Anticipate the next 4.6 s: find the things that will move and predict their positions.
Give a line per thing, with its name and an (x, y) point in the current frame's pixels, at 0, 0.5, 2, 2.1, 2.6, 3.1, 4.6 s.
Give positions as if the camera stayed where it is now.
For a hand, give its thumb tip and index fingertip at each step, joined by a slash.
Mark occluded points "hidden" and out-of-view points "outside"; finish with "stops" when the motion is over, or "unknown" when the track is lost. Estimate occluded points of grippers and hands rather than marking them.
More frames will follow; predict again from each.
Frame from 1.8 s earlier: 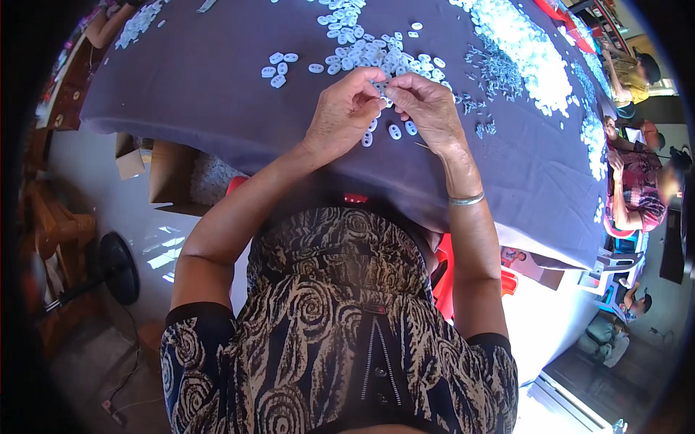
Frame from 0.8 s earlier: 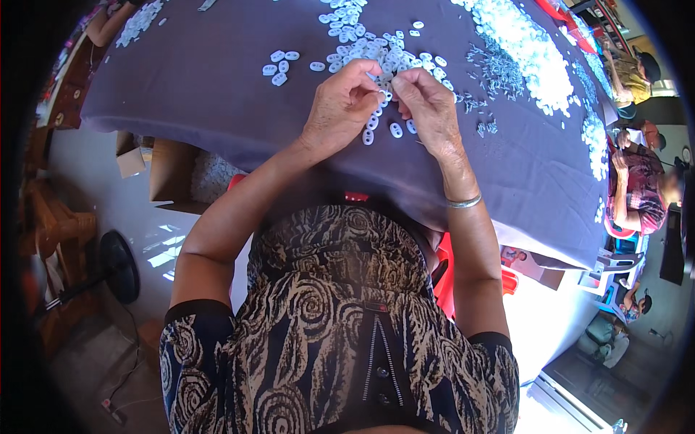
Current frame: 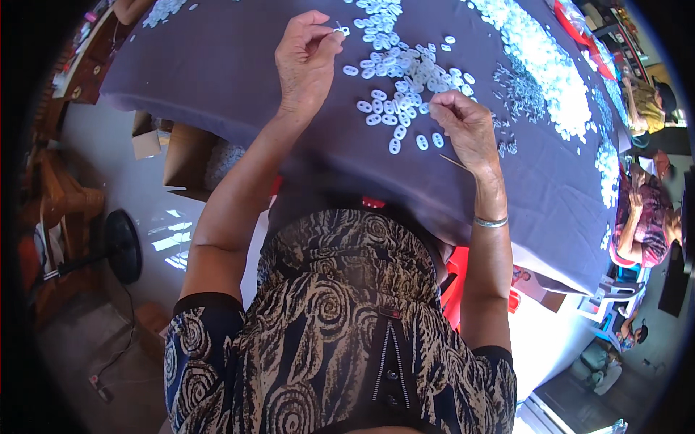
white oval plastic shell: (342, 31) (315, 16) (406, 96) stops
white oval two-hole plastic cover: hidden hidden (421, 85) (419, 84) (409, 80) stops
left hand: (344, 37)/(331, 19) (314, 21)/(299, 7) (401, 97)/(403, 73) (404, 100)/(406, 75) (403, 100)/(402, 72) stops
right hand: (433, 106)/(431, 105) (389, 59)/(388, 55) (428, 77)/(431, 78) (426, 78)/(430, 80) (416, 76)/(424, 81) (413, 78)/(419, 82) (413, 78)/(414, 76)

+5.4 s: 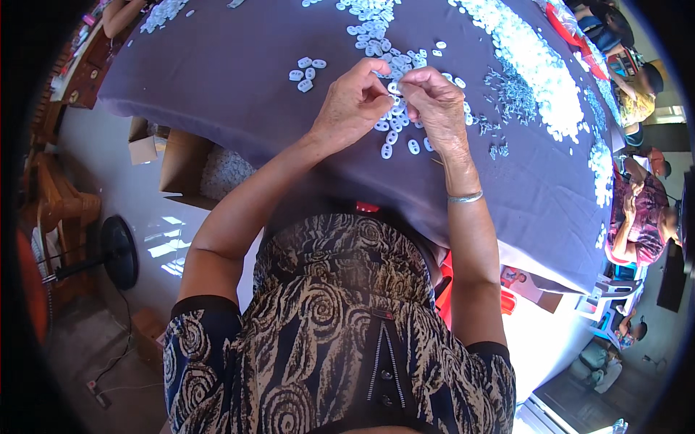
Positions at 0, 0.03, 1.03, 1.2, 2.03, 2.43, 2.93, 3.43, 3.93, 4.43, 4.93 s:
left hand: (389, 102)/(388, 75) (389, 101)/(388, 75) (388, 94)/(394, 82) (385, 87)/(393, 82) (389, 80)/(392, 83) (391, 83)/(392, 85) (390, 84)/(389, 86) (385, 83)/(386, 87) (386, 88)/(385, 95) (390, 78)/(410, 84) (374, 78)/(393, 99)
right hand: (402, 86)/(402, 84) (401, 87)/(402, 85) (392, 104)/(394, 83) (393, 102)/(394, 83) (391, 99)/(394, 81) (393, 97)/(396, 75) (393, 93)/(401, 70) (387, 103)/(395, 77) (376, 108)/(394, 96) (373, 107)/(379, 92) (365, 116)/(366, 95)

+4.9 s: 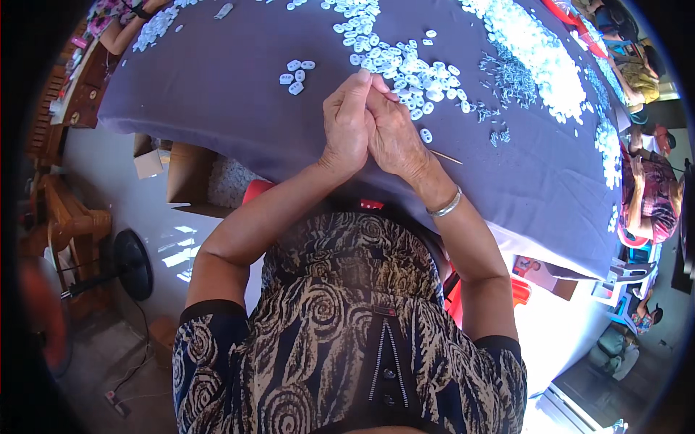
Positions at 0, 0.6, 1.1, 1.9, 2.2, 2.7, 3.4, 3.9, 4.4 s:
white oval plastic shell: hidden hidden hidden hidden hidden hidden (372, 80) (390, 85) (386, 80)
left hand: (361, 74)/(383, 93) (358, 72)/(381, 88) (382, 81)/(379, 76) (306, 55)/(304, 53) (355, 89)/(350, 82) (374, 104)/(370, 92) (369, 84)/(369, 75) (391, 100)/(393, 83) (383, 85)/(383, 74)
right hand: (357, 113)/(357, 92) (358, 109)/(359, 96) (376, 89)/(384, 88) (425, 83)/(423, 70) (426, 81)/(421, 73) (425, 85)/(418, 76) (416, 92)/(419, 88) (401, 92)/(398, 92) (394, 92)/(393, 93)

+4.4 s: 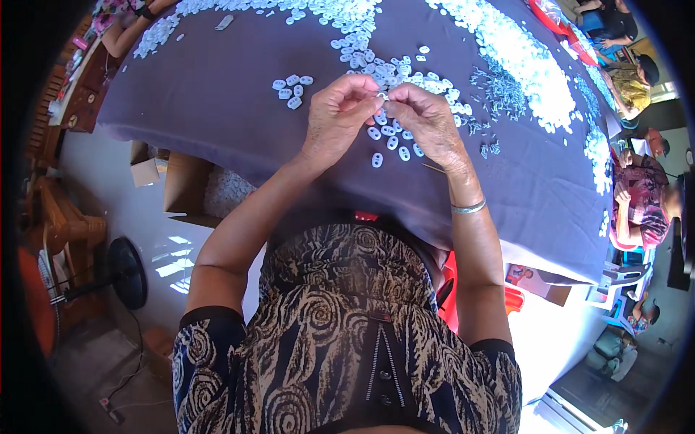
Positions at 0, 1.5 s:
right hand: (390, 107)/(389, 108) (454, 115)/(453, 111)

